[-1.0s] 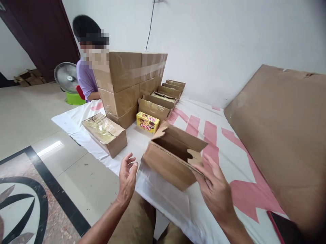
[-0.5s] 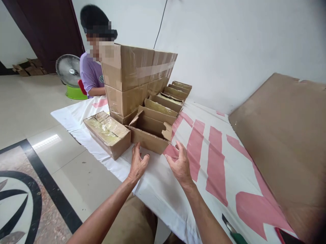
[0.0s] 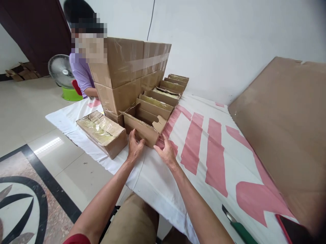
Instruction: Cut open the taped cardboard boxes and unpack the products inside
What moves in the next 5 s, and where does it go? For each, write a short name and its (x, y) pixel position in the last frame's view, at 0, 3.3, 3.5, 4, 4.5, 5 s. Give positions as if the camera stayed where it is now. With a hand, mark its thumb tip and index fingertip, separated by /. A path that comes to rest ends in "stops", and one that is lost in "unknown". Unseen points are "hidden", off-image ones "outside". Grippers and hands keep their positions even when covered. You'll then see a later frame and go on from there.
taped cardboard box with crumpled flap: (102, 134) (169, 175) (171, 176) (191, 175) (187, 173) (187, 187)
right hand: (154, 146)/(160, 133) outside/(227, 238) (196, 201)/(203, 177) (207, 201)/(218, 183) (203, 197)/(213, 179) (208, 215)/(214, 192)

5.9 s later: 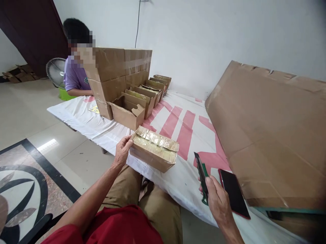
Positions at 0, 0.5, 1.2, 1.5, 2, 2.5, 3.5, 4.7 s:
green utility knife: (202, 176) (180, 152) (153, 141) (152, 139) (161, 144) (168, 146) (168, 149) (196, 167)
left hand: (133, 140)/(133, 137) (135, 134)/(135, 130) (136, 136)/(138, 128) (140, 134)/(145, 129) (138, 136)/(145, 131) (137, 137)/(143, 131) (138, 139)/(145, 131) (147, 144)/(150, 145)
right hand: (206, 176)/(201, 180) (180, 154)/(178, 156) (158, 144)/(159, 146) (157, 142)/(159, 144) (168, 148)/(168, 149) (174, 150)/(174, 151) (175, 152)/(173, 153) (199, 173)/(198, 171)

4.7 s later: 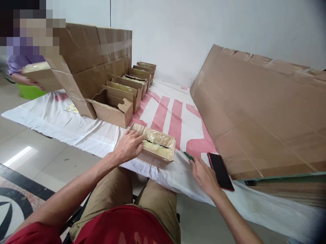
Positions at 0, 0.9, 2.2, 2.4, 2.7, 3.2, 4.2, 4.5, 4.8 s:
taped cardboard box with crumpled flap: (153, 145) (150, 153) (154, 150) (156, 150) (159, 154) stops
taped cardboard box with flat top: (42, 75) (42, 75) (42, 75) (42, 75) (87, 120) (88, 123) (73, 124) stops
green utility knife: (190, 157) (189, 171) stops
green and white drink carton: hidden hidden (147, 149) (147, 149) (147, 149) (146, 148) (156, 143) (152, 136) (136, 130)
left hand: (140, 143)/(143, 143) (140, 154)/(144, 153) (136, 157)/(142, 154) (139, 153)/(142, 152) (119, 133)/(121, 127) (107, 142)/(119, 124) (115, 138)/(119, 129) (134, 143)/(133, 118) (120, 130)/(117, 118)
right hand: (192, 162)/(190, 159) (175, 137)/(170, 139) (162, 127)/(165, 130) (167, 127)/(165, 124) (154, 150)/(149, 148) (148, 151)/(144, 149) (166, 143)/(162, 137) (168, 143)/(166, 130) (150, 133)/(150, 123)

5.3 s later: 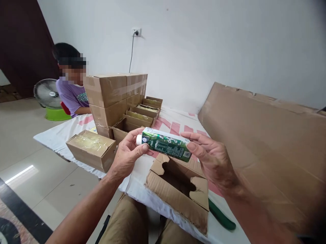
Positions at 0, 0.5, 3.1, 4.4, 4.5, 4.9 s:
open cardboard box: (126, 128) (126, 128) (140, 121) stops
taped cardboard box with crumpled flap: (178, 188) (178, 188) (178, 188) (186, 187) (185, 183) (140, 142)
green and white drink carton: (165, 144) (190, 138) (138, 133) (138, 134) (138, 134) hidden
left hand: (149, 144)/(145, 129) (167, 134)/(160, 131) (140, 137)/(132, 133) (161, 168)/(151, 158) (156, 164)/(149, 157) (131, 142)/(121, 138)
right hand: (187, 142)/(180, 136) (198, 150)/(196, 134) (147, 136)/(143, 130) (209, 209)/(208, 176) (200, 204)/(203, 172) (151, 150)/(156, 133)

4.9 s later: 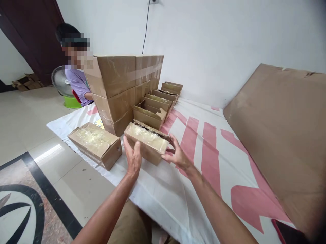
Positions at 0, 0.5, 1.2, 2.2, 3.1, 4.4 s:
taped cardboard box with crumpled flap: (148, 142) (137, 132) stops
taped cardboard box with flat top: (95, 144) (95, 144) (97, 145) (167, 178) stops
left hand: (137, 141)/(126, 135) (135, 160)/(134, 150) (83, 131)/(80, 132) (151, 161)/(146, 158) outside outside
right hand: (161, 153)/(169, 131) (154, 146)/(164, 130) (119, 155)/(117, 142) (199, 187)/(195, 184) outside outside

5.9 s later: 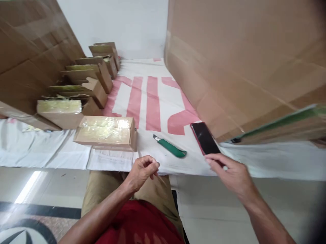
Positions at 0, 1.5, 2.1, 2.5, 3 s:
small scrap of clear tape: (225, 167) (238, 161) stops
left hand: (159, 164)/(155, 168) (104, 143)/(107, 138) stops
right hand: (210, 156)/(207, 157) (137, 133)/(133, 133) (136, 132)/(134, 133) (135, 133)/(134, 132) (141, 130)/(139, 132)

